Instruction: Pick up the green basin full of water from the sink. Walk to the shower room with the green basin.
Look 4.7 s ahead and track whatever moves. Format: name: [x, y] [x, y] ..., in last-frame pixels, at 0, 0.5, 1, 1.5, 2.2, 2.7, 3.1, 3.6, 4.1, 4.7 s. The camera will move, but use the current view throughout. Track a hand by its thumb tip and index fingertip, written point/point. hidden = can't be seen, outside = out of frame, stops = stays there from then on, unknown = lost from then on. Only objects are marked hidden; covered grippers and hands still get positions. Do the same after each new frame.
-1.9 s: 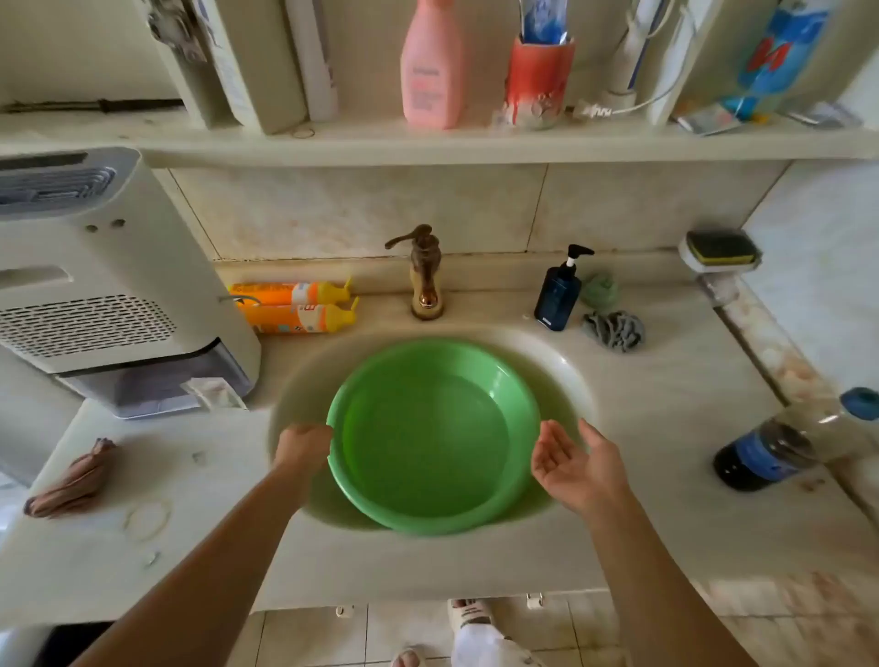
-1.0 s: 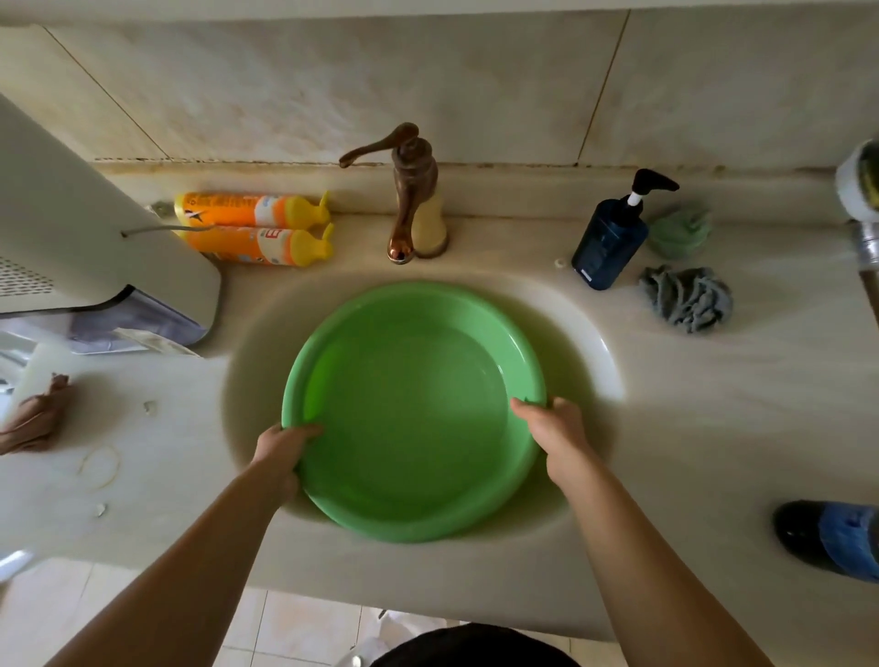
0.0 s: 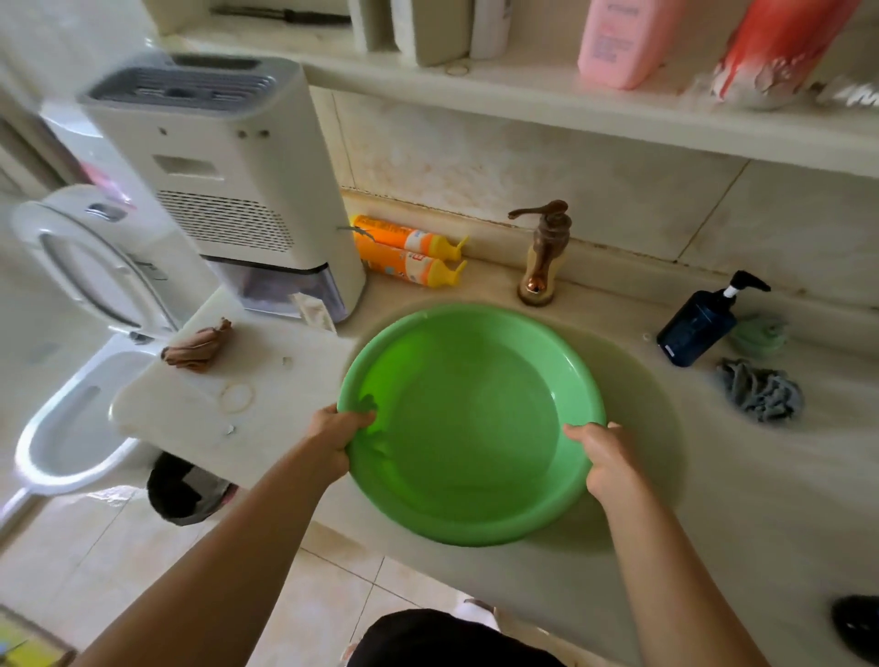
green plastic basin: [471, 424] [402, 448] [368, 459] [348, 461] [345, 456] [342, 458] [181, 492] outside outside outside
left hand: [382, 420]/[374, 409] [297, 448]/[292, 438] [262, 466]/[255, 456] [242, 482]/[234, 464] [238, 505]/[225, 481] [231, 515]/[206, 483] [28, 554]/[11, 510] outside outside outside
right hand: [559, 432]/[579, 427] [495, 459]/[506, 450] [469, 454]/[476, 446] [446, 442]/[450, 436] [436, 420]/[435, 410] [421, 408]/[425, 396] [284, 430]/[296, 416] outside outside outside

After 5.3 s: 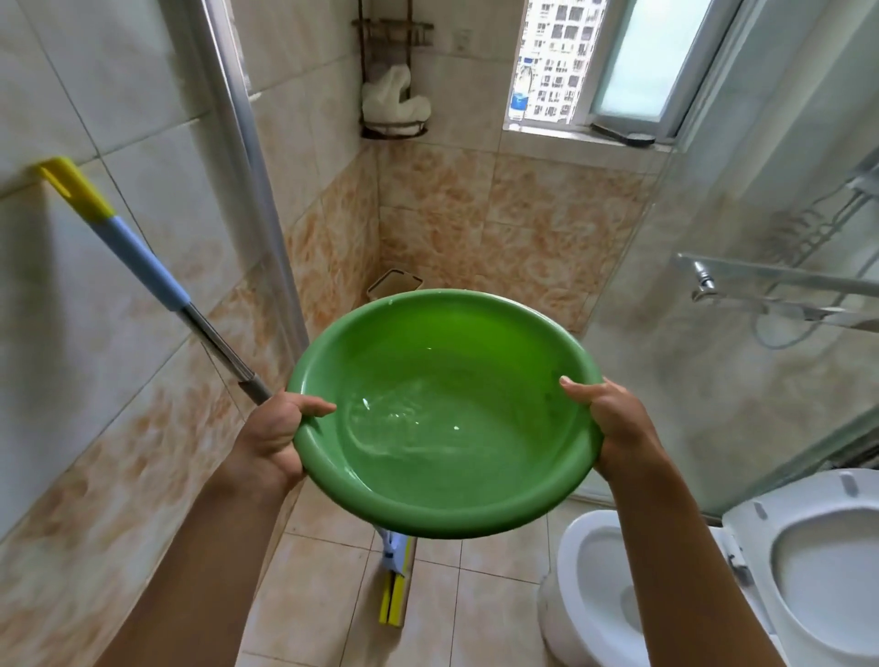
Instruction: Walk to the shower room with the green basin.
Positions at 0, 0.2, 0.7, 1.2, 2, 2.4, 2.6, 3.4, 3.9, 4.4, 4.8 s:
green plastic basin: [445, 413] [412, 405] [367, 406] [402, 371] [502, 252] [493, 237] [482, 228] [465, 159] [505, 160] [561, 161] [594, 173]
left hand: [336, 410]/[353, 386] [303, 404]/[321, 381] [254, 416]/[270, 388] [309, 377]/[322, 357] [433, 247]/[439, 243] [432, 232]/[437, 229] [423, 222]/[429, 218] [425, 149]/[429, 149] [468, 150]/[470, 145] [525, 151]/[530, 143] [563, 157]/[573, 151]
right hand: [558, 387]/[554, 377] [522, 376]/[520, 366] [471, 371]/[471, 365] [494, 342]/[492, 337] [565, 238]/[563, 236] [552, 227]/[551, 226] [538, 220]/[537, 217] [515, 154]/[516, 154] [553, 159]/[554, 156] [605, 163]/[608, 163] [636, 182]/[640, 186]

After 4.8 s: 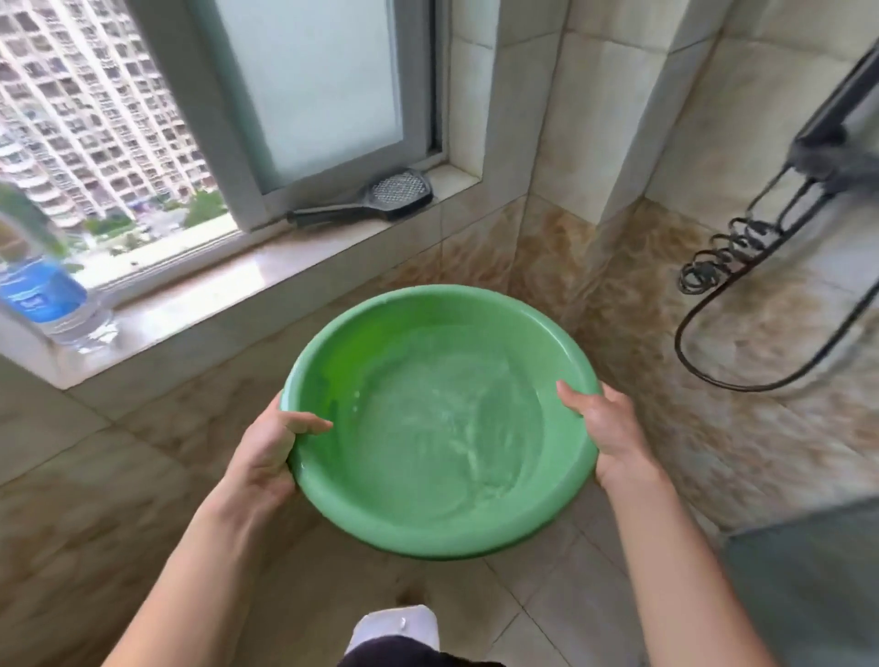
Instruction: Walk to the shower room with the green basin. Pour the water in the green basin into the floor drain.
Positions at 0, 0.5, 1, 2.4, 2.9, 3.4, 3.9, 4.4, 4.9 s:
green plastic basin: [441, 421] [489, 417] [539, 433] [539, 517] [547, 496] [554, 506] [557, 516] [573, 523] [576, 532]
left hand: [332, 432]/[333, 379] [397, 388]/[417, 342] [454, 399]/[473, 356] [481, 520]/[482, 493] [498, 506]/[497, 482] [508, 502]/[510, 483] [508, 509]/[512, 491] [521, 514]/[526, 509] [521, 547]/[530, 542]
right hand: [552, 393]/[552, 381] [601, 440]/[605, 435] [650, 465]/[655, 459] [594, 534]/[600, 531] [597, 504]/[603, 501] [600, 512]/[610, 517] [600, 532]/[611, 531] [614, 540]/[628, 540] [614, 542]/[631, 542]

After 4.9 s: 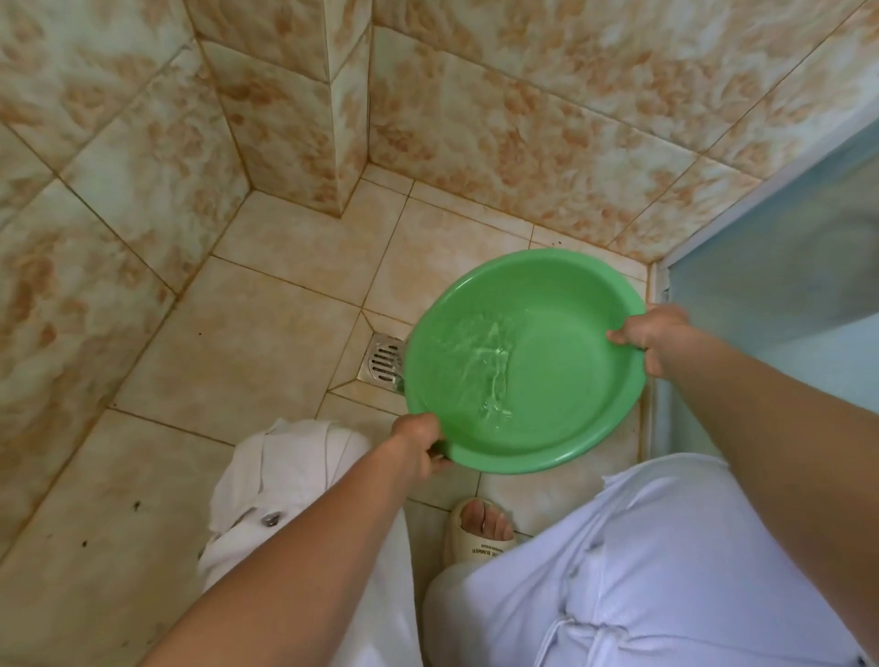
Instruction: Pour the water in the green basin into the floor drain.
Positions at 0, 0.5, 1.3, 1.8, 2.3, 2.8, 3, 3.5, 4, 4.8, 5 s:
green plastic basin: [525, 360] [514, 363] [500, 371] [492, 365] [490, 357] [480, 345] [474, 341] [453, 331] [451, 322] [428, 297] [441, 304]
left hand: [439, 441]/[451, 422] [433, 449]/[446, 430] [418, 452]/[431, 440] [426, 442]/[433, 435] [424, 434]/[427, 429] [424, 432]/[431, 432] [424, 434]/[427, 428] [422, 433]/[425, 425] [425, 430]/[432, 426] [409, 411]/[415, 408] [405, 408]/[411, 403]
right hand: [601, 340]/[620, 327] [583, 338]/[600, 325] [567, 345]/[578, 342] [549, 329]/[569, 325] [555, 318]/[572, 318] [536, 294]/[553, 297] [511, 283]/[535, 291] [470, 281]/[488, 286] [464, 275]/[477, 275] [479, 264]/[509, 258] [481, 265]/[522, 257]

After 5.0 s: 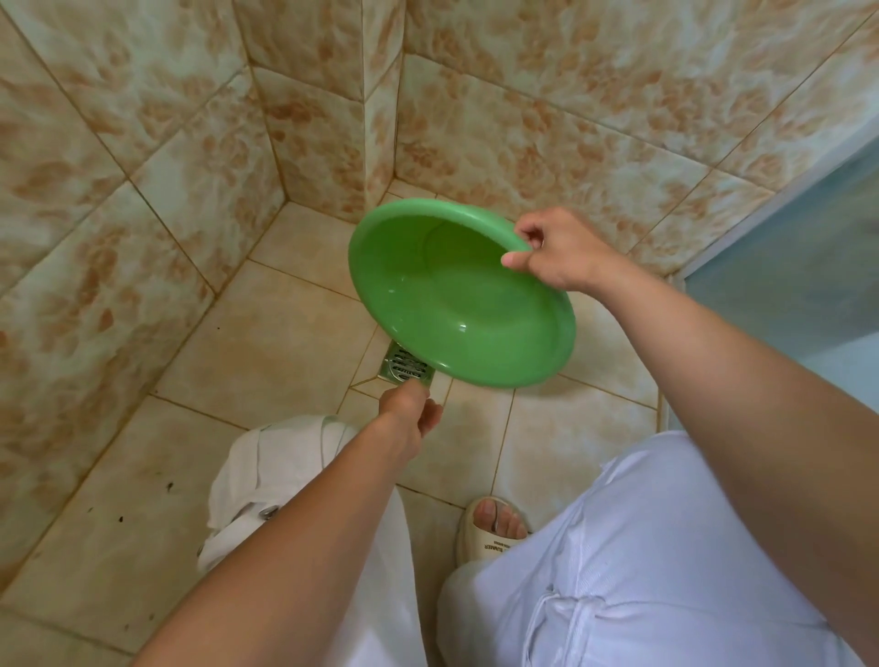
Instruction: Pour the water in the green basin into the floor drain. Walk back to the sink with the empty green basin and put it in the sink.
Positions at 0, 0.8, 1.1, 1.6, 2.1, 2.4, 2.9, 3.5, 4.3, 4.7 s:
green plastic basin: [461, 293] [489, 321] [461, 295] [452, 303] [489, 323] [503, 322] [546, 299] [617, 500] hidden hidden
left hand: [424, 398]/[430, 394] [376, 322]/[408, 348] [378, 334]/[393, 342] [386, 349]/[402, 350] [383, 345]/[413, 359] [385, 331]/[419, 355] [459, 425]/[468, 432] [333, 495]/[338, 532] unknown
right hand: [500, 258]/[537, 249] [511, 300]/[537, 277] [513, 317]/[534, 287] [530, 335]/[533, 308] [514, 313]/[518, 287] [531, 308]/[535, 284] [576, 279]/[607, 269] [852, 633]/[786, 603] unknown

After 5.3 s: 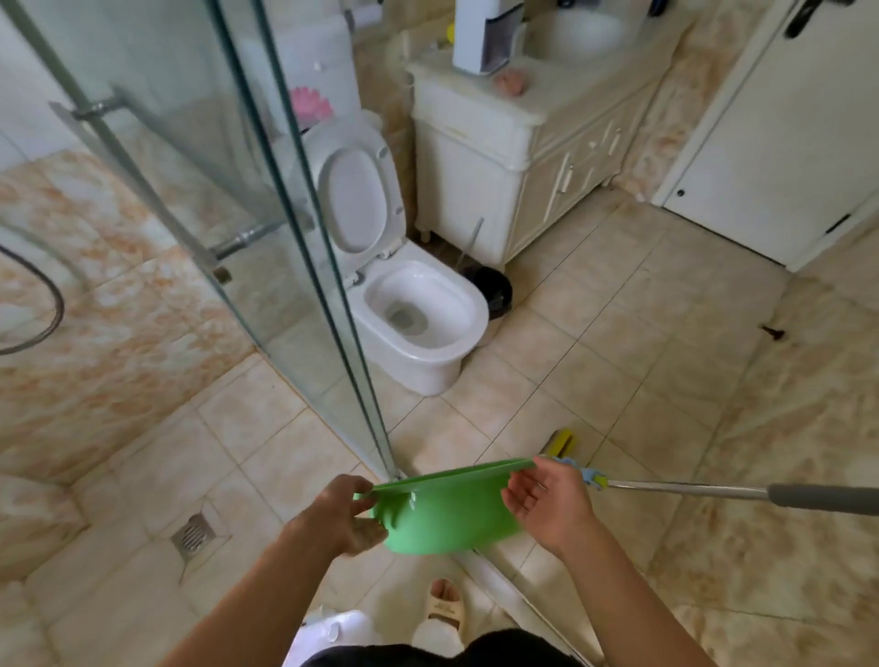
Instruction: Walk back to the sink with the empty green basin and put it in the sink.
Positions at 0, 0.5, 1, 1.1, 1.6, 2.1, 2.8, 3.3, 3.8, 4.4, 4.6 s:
green plastic basin: [448, 506] [530, 393] [569, 308] [578, 290] [670, 253] [656, 220] [650, 142] [702, 113] [734, 118] [759, 91] [747, 77]
left hand: [375, 491]/[381, 502] [456, 369]/[456, 377] [513, 262]/[513, 270] [520, 258]/[521, 262] [601, 206]/[602, 214] [591, 176]/[586, 179] [595, 114]/[589, 122] [645, 86]/[637, 91] [683, 83]/[675, 87] [710, 64]/[703, 68] [700, 52]/[693, 59]
right hand: [526, 460]/[515, 467] [613, 411]/[599, 412] [659, 317]/[640, 323] [668, 317]/[648, 321] [784, 264]/[757, 272] [756, 259]/[734, 261] [727, 163]/[718, 168] [774, 126]/[767, 133] [797, 142]/[790, 144] [822, 109]/[817, 111] [809, 89]/[804, 92]

